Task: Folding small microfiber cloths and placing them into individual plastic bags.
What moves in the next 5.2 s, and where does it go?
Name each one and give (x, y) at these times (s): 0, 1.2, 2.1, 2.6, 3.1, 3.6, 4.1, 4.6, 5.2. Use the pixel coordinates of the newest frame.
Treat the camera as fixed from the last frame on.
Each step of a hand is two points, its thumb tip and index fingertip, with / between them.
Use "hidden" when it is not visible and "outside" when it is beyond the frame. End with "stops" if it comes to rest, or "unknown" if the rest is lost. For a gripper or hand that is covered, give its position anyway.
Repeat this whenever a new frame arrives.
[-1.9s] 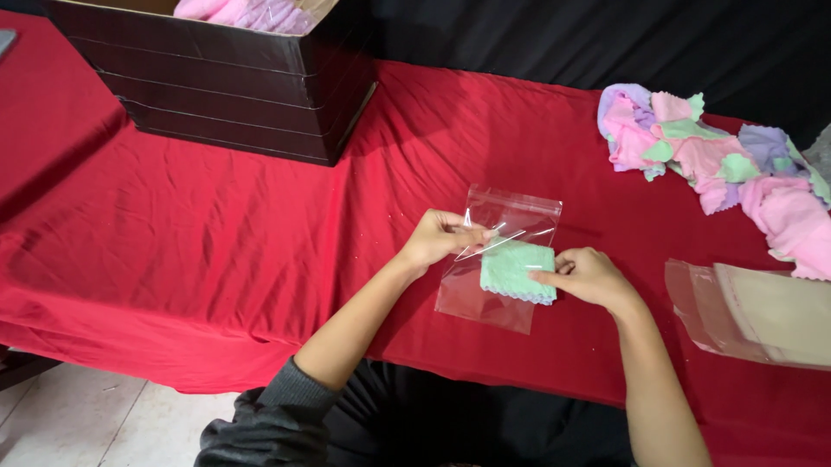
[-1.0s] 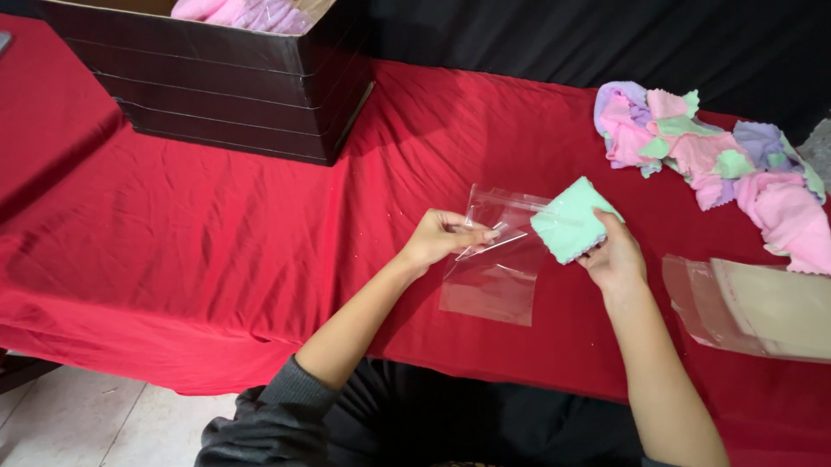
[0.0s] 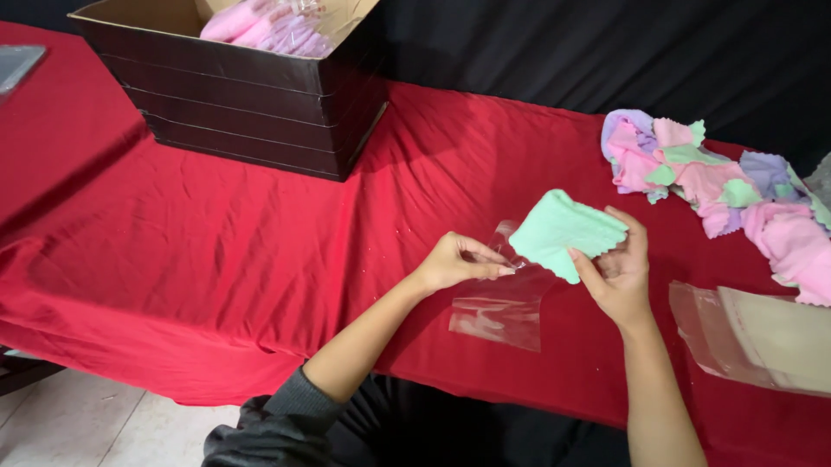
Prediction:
folded mint green cloth: (566, 233) (546, 246) (541, 239) (518, 217) (520, 217) (519, 217) (521, 219) (528, 224) (535, 231)
clear plastic bag: (504, 291) (510, 302) (501, 311) (501, 293) (494, 289) (498, 285) (501, 290) (502, 282) (512, 284)
left hand: (506, 276)/(506, 259) (517, 287)/(518, 269) (510, 273)/(514, 263) (509, 254)/(509, 253) (505, 253)/(508, 252) (504, 251)/(508, 246) (506, 256)/(511, 249) stops
right hand: (575, 254)/(615, 208) (556, 267)/(595, 204) (548, 272)/(558, 250) (542, 268)/(555, 250) (538, 266)/(545, 252) (534, 273)/(539, 256) (536, 270)/(543, 267) (538, 265)/(543, 264) (557, 218)/(552, 189)

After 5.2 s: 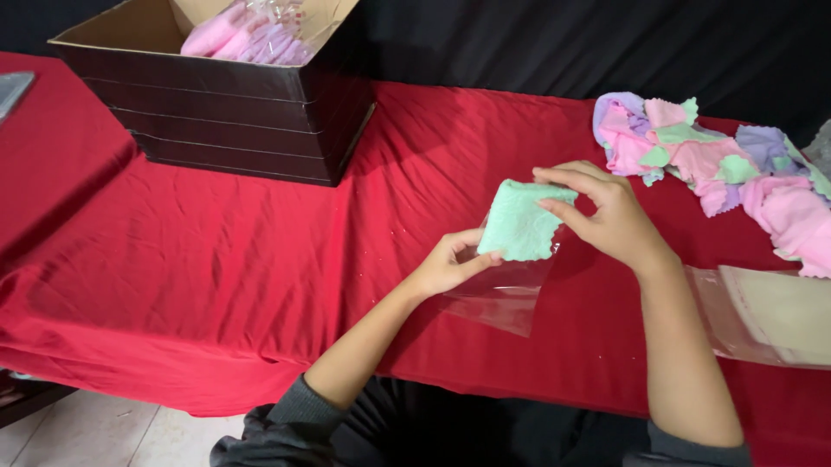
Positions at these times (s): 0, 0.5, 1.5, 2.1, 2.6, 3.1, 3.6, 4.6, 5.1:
folded mint green cloth: (525, 221) (521, 215) (507, 240) (494, 270) (489, 257) (496, 262) (493, 267) (522, 223) (507, 222)
clear plastic bag: (506, 275) (502, 264) (496, 262) (493, 259) (489, 243) (500, 247) (500, 251) (543, 212) (530, 215)
left hand: (499, 254)/(507, 237) (497, 250)/(503, 217) (492, 242)/(501, 211) (492, 242)/(498, 206) (477, 217)/(482, 194) (490, 225)/(486, 214) (492, 224)/(491, 226) (499, 257)/(477, 217) (494, 249)/(483, 230)
right hand: (544, 206)/(537, 178) (538, 199)/(530, 187) (516, 224)/(511, 218) (511, 243)/(515, 245) (529, 221)/(542, 189) (519, 237)/(521, 229) (519, 241)/(523, 236) (580, 222)/(577, 225) (556, 220)/(558, 215)

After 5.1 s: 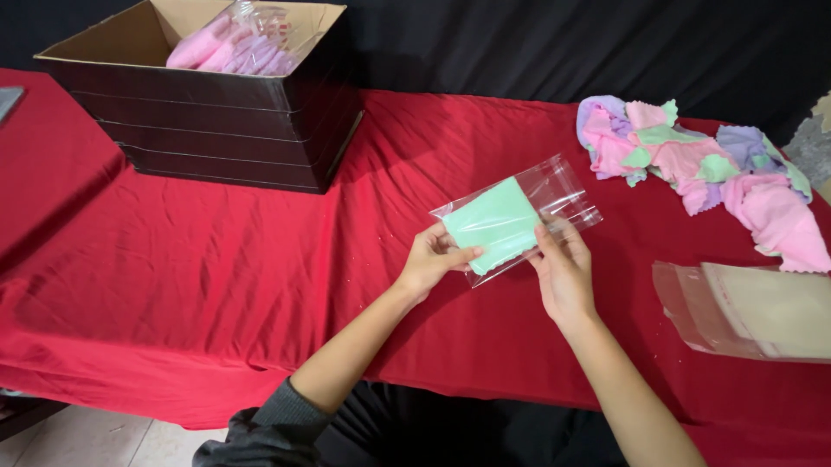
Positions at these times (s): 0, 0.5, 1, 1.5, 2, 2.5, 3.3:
folded mint green cloth: (493, 226) (492, 223) (486, 222) (496, 241) (500, 268) (501, 267) outside
clear plastic bag: (515, 218) (513, 215) (508, 215) (512, 220) (505, 242) (506, 244) outside
left hand: (482, 252)/(471, 234) (481, 250)/(470, 226) (479, 245)/(473, 231) (460, 222)/(458, 209) (477, 238)/(475, 234) (475, 236)/(477, 233) (211, 25)/(212, 34)
right hand: (540, 222)/(542, 218) (537, 225)/(538, 223) (541, 224)/(538, 222) (545, 224)/(540, 217) (537, 225)/(521, 227) (547, 225)/(534, 240) (572, 221)/(548, 217)

